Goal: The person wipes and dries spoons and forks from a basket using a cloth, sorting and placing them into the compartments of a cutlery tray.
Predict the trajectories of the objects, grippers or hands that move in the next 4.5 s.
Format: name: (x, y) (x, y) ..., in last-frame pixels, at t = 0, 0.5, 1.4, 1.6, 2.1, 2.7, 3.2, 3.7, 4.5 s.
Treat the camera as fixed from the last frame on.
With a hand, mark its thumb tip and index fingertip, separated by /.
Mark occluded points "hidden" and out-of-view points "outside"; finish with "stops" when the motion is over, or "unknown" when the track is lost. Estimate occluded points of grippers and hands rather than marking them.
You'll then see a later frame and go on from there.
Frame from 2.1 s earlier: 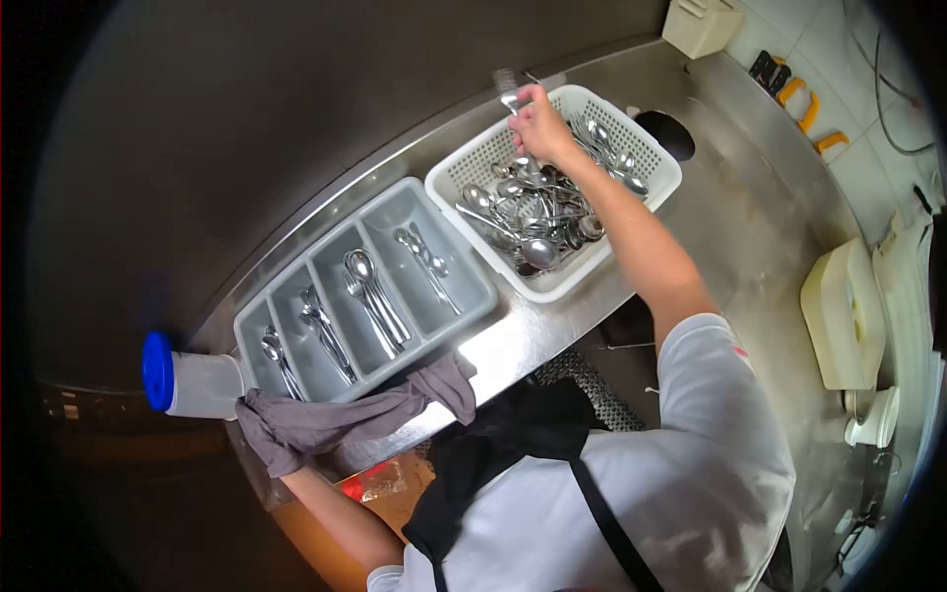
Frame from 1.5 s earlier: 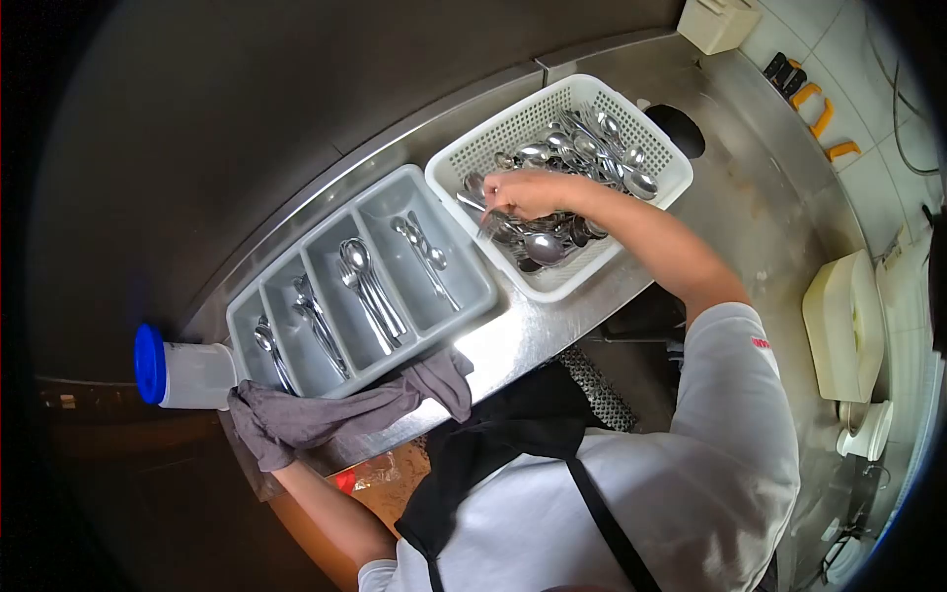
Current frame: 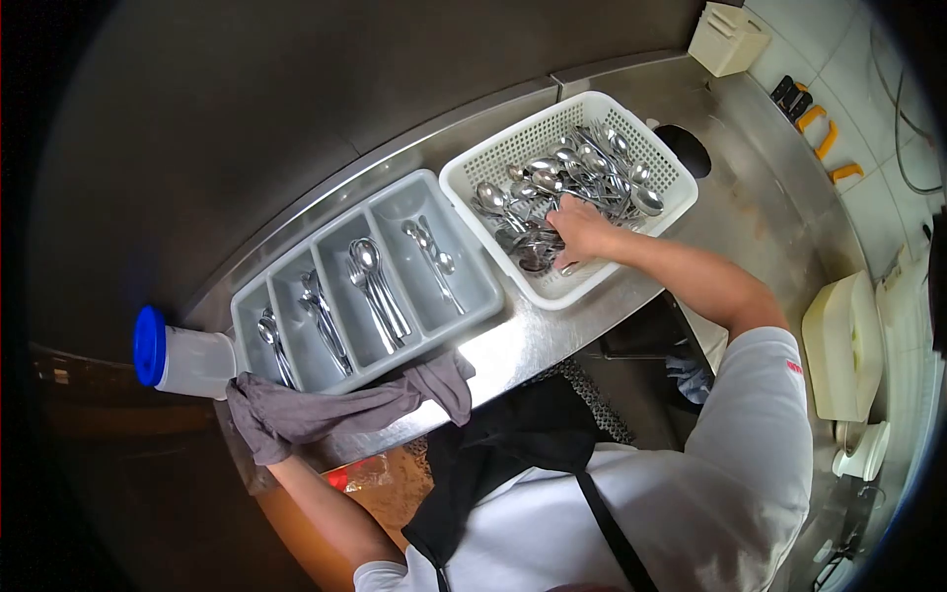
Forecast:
grey-purple cloth: (340, 410) (340, 410) (340, 411) (341, 410) (320, 401) (410, 314) (425, 254) (352, 361) (349, 398)
bunch of spoons and forks: (553, 244) (532, 232) (514, 221) (517, 210) (549, 175) (586, 155) (512, 204) (586, 156) (577, 201)
left hand: (244, 391)/(243, 375) (232, 385)/(244, 384) (234, 388)/(244, 379) (237, 387)/(246, 375) (338, 357)/(321, 355) (434, 257)/(421, 251) (451, 188)/(448, 185) (338, 355)/(307, 333) (271, 374)/(295, 360)
right hand: (559, 260)/(558, 229) (543, 243)/(539, 230) (517, 229)/(517, 205) (504, 222)/(514, 197) (524, 168)/(526, 169) (558, 151)/(558, 146) (495, 222)/(492, 219) (563, 137)/(564, 135) (575, 208)/(584, 198)

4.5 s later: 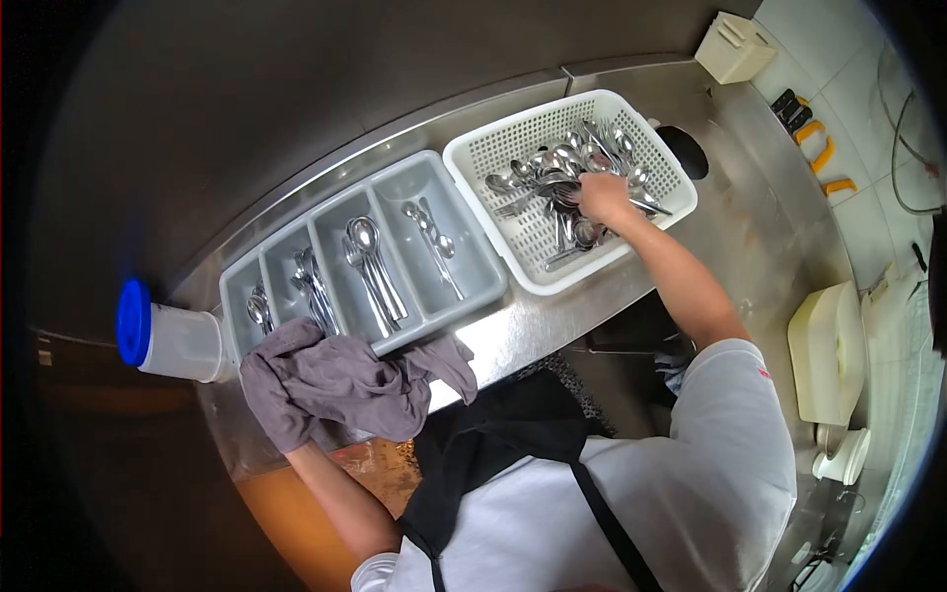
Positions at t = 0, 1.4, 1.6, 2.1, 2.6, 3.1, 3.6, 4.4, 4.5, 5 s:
grey-purple cloth: (348, 380) (339, 393) (376, 382) (356, 411) (312, 442) (306, 420) (351, 479) (352, 496) (349, 502) (344, 509)
bunch of spoons and forks: (580, 192) (604, 145) (563, 162) (390, 320) (374, 347) (370, 360) (336, 409) (348, 446) (345, 453) (335, 460)
left hand: (266, 354)/(292, 339) (331, 357)/(318, 333) (387, 362)/(385, 333) (392, 409)/(405, 408) (356, 438)/(332, 403) (328, 405)/(320, 373) (369, 465)/(363, 438) (366, 482)/(367, 467) (362, 484)/(359, 468) (350, 476)/(345, 458)
right hand: (578, 199)/(587, 190) (605, 118)/(600, 129) (536, 143)/(551, 140) (351, 344)/(365, 315) (353, 308)/(357, 314) (340, 363)/(347, 348) (317, 454)/(315, 412) (259, 410)/(267, 398) (264, 414)/(267, 402) (274, 419)/(281, 417)

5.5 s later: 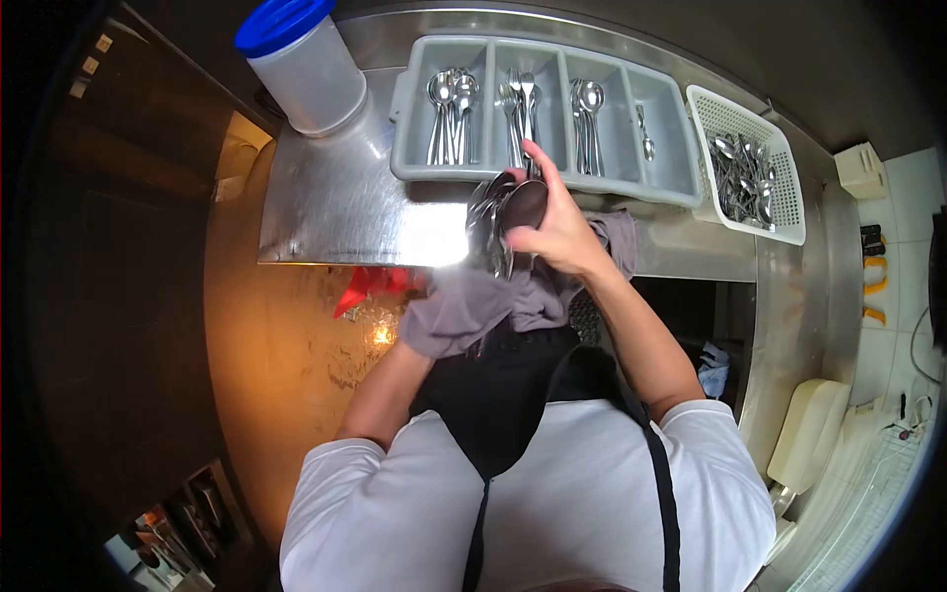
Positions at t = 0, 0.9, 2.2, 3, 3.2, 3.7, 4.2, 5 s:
grey-purple cloth: (488, 303) (488, 320) (351, 205) (609, 249) (568, 235) (482, 280) (516, 290) (551, 259)
bunch of spoons and forks: (500, 229) (514, 248) (158, 144) (202, 88) (304, 132) (487, 214) (506, 230) (523, 199)
large serving spoon: hidden hidden hidden hidden hidden hidden (572, 222) (613, 164)
left hand: (524, 277)/(524, 254) (525, 310)/(526, 287) (221, 212)/(151, 182) (295, 194)/(202, 146) (352, 194)/(336, 156) (519, 292)/(514, 285) (518, 333)/(536, 305) (561, 292)/(575, 262)
right hand: (508, 221)/(526, 149) (594, 271)/(557, 214) (509, 265)/(494, 219) (718, 211)/(672, 185) (694, 223)/(666, 203) (519, 207)/(521, 186) (607, 148)/(593, 149) (616, 172)/(606, 171)

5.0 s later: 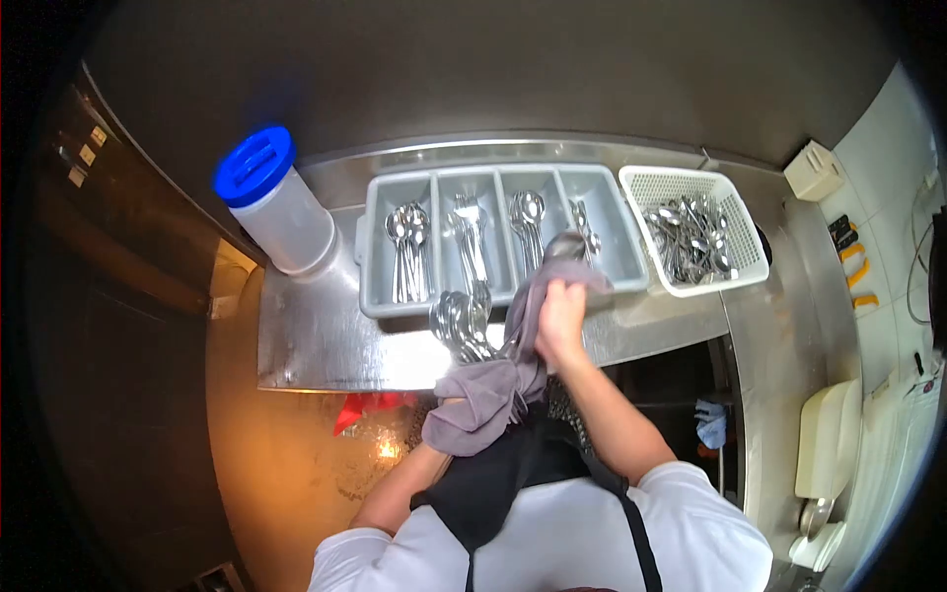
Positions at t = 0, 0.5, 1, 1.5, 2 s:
grey-purple cloth: (503, 373) (470, 365) (440, 397) (438, 401) (431, 391)
bunch of spoons and forks: (466, 329) (455, 316) (435, 348) (427, 348) (404, 342)
large serving spoon: (550, 274) (524, 297) (491, 326) (469, 335) (464, 324)
left hand: (511, 401)/(519, 374) (483, 373)/(492, 363) (455, 399)/(460, 379) (453, 410)/(456, 395) (451, 409)/(452, 396)
right hand: (553, 281)/(546, 281) (508, 286)/(493, 290) (511, 274)/(508, 285) (492, 265)/(486, 273) (481, 266)/(478, 266)

